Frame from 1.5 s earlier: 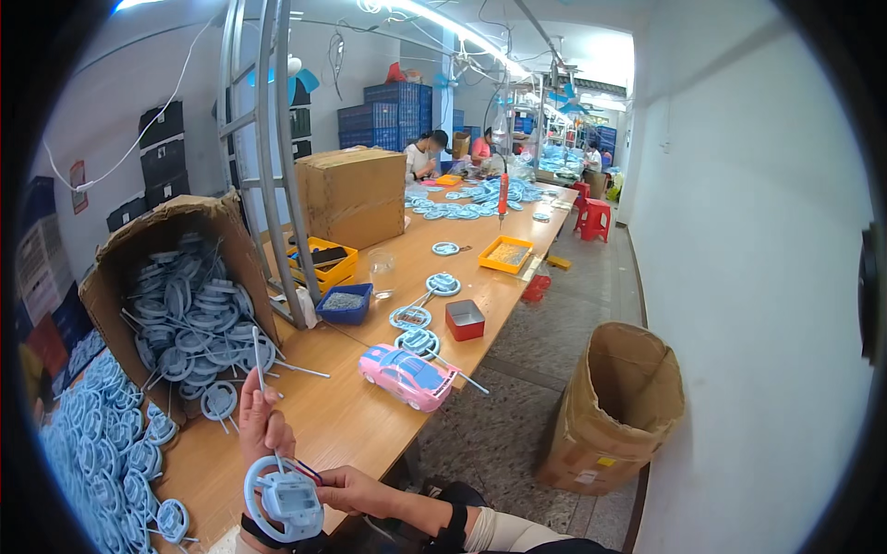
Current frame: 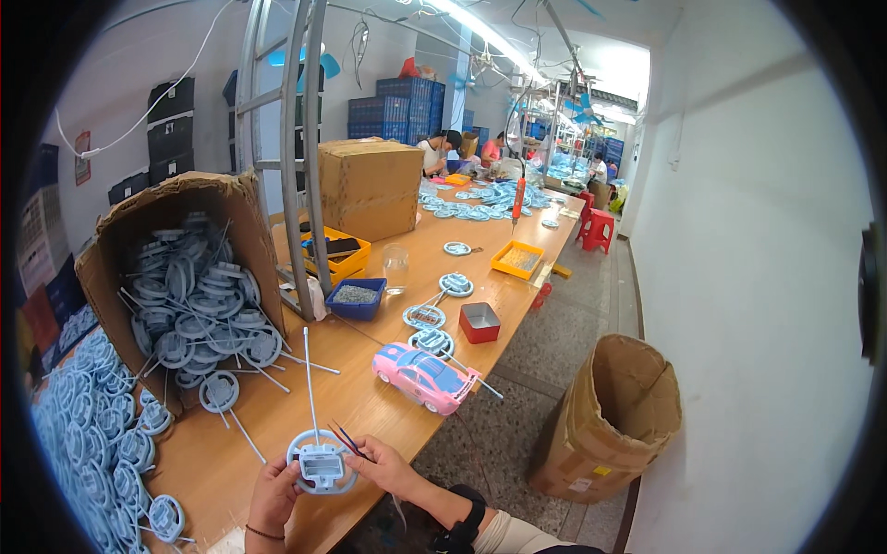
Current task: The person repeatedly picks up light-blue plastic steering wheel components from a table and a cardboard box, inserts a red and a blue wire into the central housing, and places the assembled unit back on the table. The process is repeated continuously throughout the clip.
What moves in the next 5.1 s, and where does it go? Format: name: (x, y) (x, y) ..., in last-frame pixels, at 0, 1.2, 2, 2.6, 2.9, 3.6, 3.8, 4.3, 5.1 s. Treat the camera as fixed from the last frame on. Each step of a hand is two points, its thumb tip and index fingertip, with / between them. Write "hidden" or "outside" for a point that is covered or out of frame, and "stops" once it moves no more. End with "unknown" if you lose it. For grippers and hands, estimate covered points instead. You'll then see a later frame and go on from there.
red and blue wire cable: (352, 445) (322, 466) (318, 475) (321, 476) (321, 477) (331, 480) (333, 484) (330, 481) (326, 480)
light-blue steering wheel: (320, 463) (290, 445) (291, 450) (291, 450) (291, 450) (300, 457) (310, 465) (306, 461) (293, 454)
left hand: (294, 462)/(304, 456) (264, 448)/(272, 442) (264, 447)/(272, 441) (264, 448)/(272, 442) (264, 448)/(272, 444) (272, 454)/(280, 451) (279, 465)/(287, 462) (277, 460)/(285, 456) (268, 453)/(275, 447)
right hand: (348, 455)/(346, 452) (340, 473)/(345, 473) (335, 478)/(342, 478) (336, 480)/(342, 480) stops

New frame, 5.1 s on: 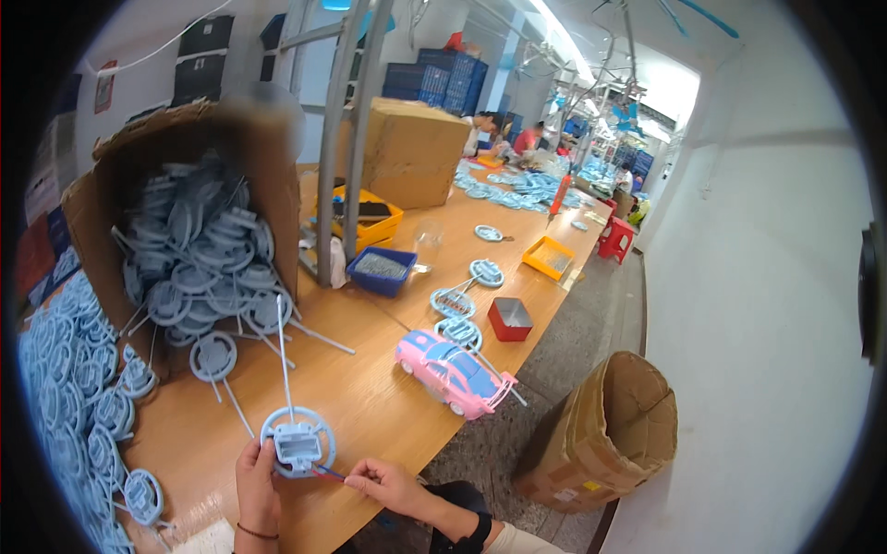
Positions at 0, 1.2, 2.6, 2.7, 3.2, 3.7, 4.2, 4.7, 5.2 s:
red and blue wire cable: (333, 475) (323, 460) (346, 455) (347, 454) (327, 467) (323, 479) (326, 485) (316, 503) (336, 476)
light-blue steering wheel: (212, 356) (212, 356) (212, 356) (222, 354) (258, 435) (307, 464) (308, 469) (293, 493) (62, 377)
left hand: (270, 439)/(278, 431) (281, 438)/(292, 431) (199, 373)/(201, 367) (208, 369)/(208, 362) (236, 426)/(241, 427) (276, 459)/(283, 451) (273, 467)/(295, 462) (259, 487)/(282, 478) (65, 389)/(54, 382)
right hand: (349, 481)/(353, 481) (342, 462)/(357, 460) (360, 464)/(366, 467) (361, 463)/(368, 467) (344, 472)/(355, 475) (343, 484)/(356, 480) (348, 487)/(359, 482) (339, 505)/(352, 501) (351, 482)/(359, 481)

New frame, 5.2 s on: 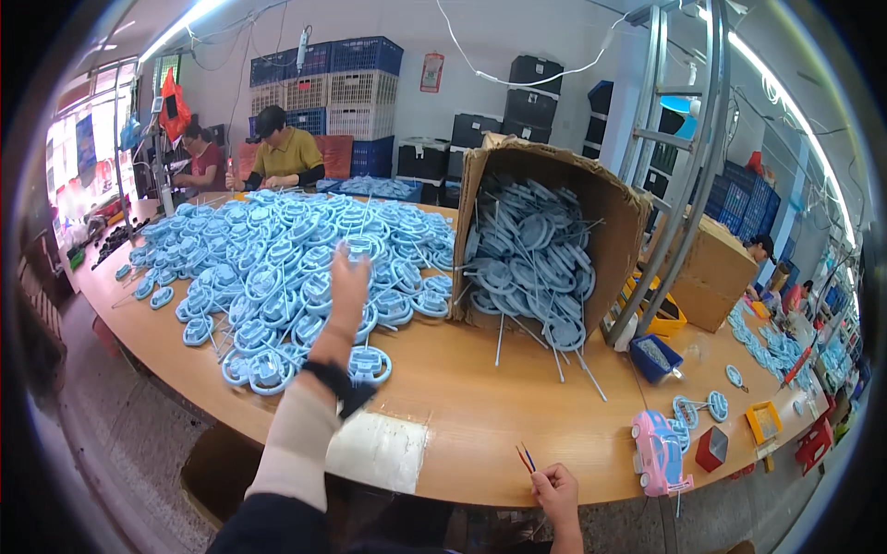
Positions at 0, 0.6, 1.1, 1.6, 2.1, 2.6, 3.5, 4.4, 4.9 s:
red and blue wire cable: (528, 463) (533, 440) (480, 458) (393, 454) (395, 451) (392, 448) (372, 418) (378, 425) (498, 481)
open cardboard box of steering wheels: (543, 242) (543, 242) (543, 242) (543, 242) (547, 241) (536, 233) (538, 260) stops
left hand: (363, 258)/(348, 245) (532, 461)/(542, 440) (495, 516)/(507, 519) (435, 482)/(455, 484) (427, 476)/(455, 482) (423, 470)/(451, 475) (407, 448)/(425, 447) (410, 457)/(429, 459) (457, 490)/(458, 468)
right hand: (534, 474)/(539, 477) (537, 454)/(542, 456) (484, 463)/(478, 450) (547, 251)/(555, 247) (582, 178)/(592, 167) (573, 153)/(583, 146) (429, 377)/(430, 359) (397, 347)/(405, 329) (484, 500)/(476, 489)

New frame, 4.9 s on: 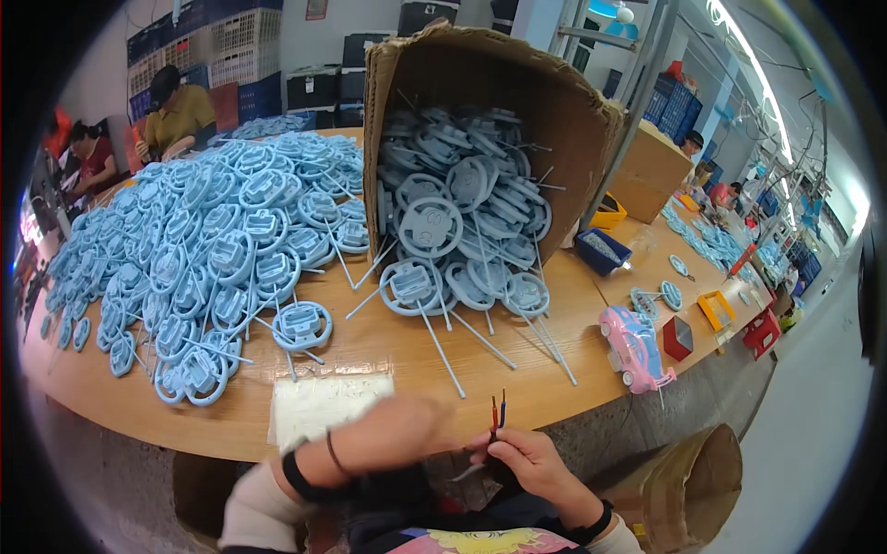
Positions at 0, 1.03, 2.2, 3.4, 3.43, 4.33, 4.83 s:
red and blue wire cable: (498, 422) (496, 408) (509, 417) (500, 410) (500, 410) (509, 403) (540, 426)
light-blue steering wheel: (430, 227) (439, 369) (470, 392) hidden hidden hidden hidden
light-blue steering wheel: (421, 194) (421, 194) (421, 194) (421, 194) (423, 248) (473, 382) (507, 404)
left hand: (455, 443)/(445, 416) (401, 345)/(420, 348) (437, 380)/(450, 371) (432, 281)/(425, 238) (434, 279)/(429, 240) (449, 373)/(454, 367) (480, 402)/(492, 396)
right hand: (490, 448)/(475, 437) (515, 422)/(515, 412) (523, 422)/(528, 417) (515, 420)/(512, 417) (516, 419)/(513, 416) (525, 412)/(527, 410) (553, 435)/(554, 431)

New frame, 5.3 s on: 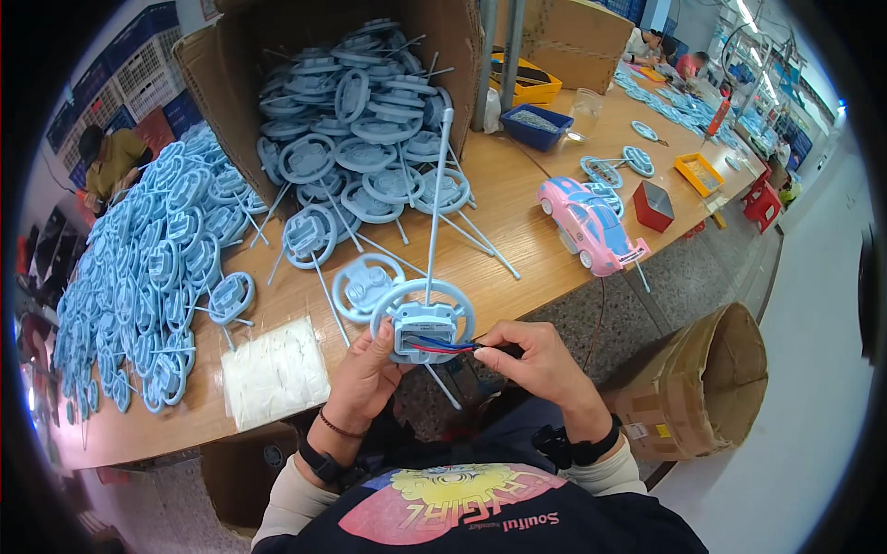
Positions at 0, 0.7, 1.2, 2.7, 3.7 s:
red and blue wire cable: (463, 346) (444, 326) (432, 330) (436, 309) (430, 294)
light-blue steering wheel: (423, 321) (401, 303) (389, 304) (149, 199) hidden
left hand: (382, 321)/(413, 311) (371, 301)/(403, 291) (355, 307)/(387, 290) (133, 201)/(142, 188) (281, 329)/(238, 197)
right hand: (483, 354)/(487, 350) (461, 334)/(465, 334) (449, 338)/(457, 339) (454, 318)/(459, 319) (448, 304)/(451, 308)

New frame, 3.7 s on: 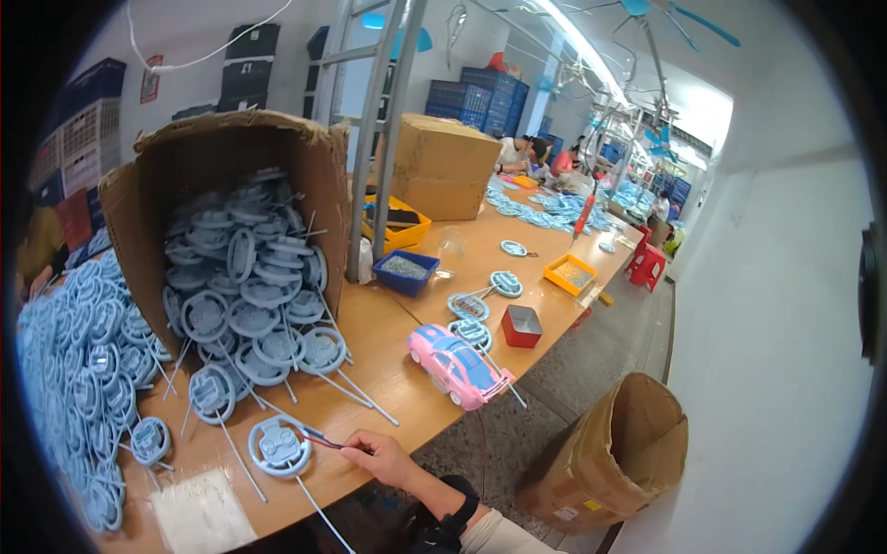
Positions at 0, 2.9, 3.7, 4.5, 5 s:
red and blue wire cable: (327, 443) (329, 447) (336, 446) (348, 443) (345, 444)
light-blue steering wheel: (280, 446) (280, 446) (291, 440) (167, 415) (303, 448)
right hand: (344, 451)/(347, 453) (344, 456)/(345, 452) (349, 455)/(350, 452) (345, 457)/(347, 454) (341, 469)/(333, 462)

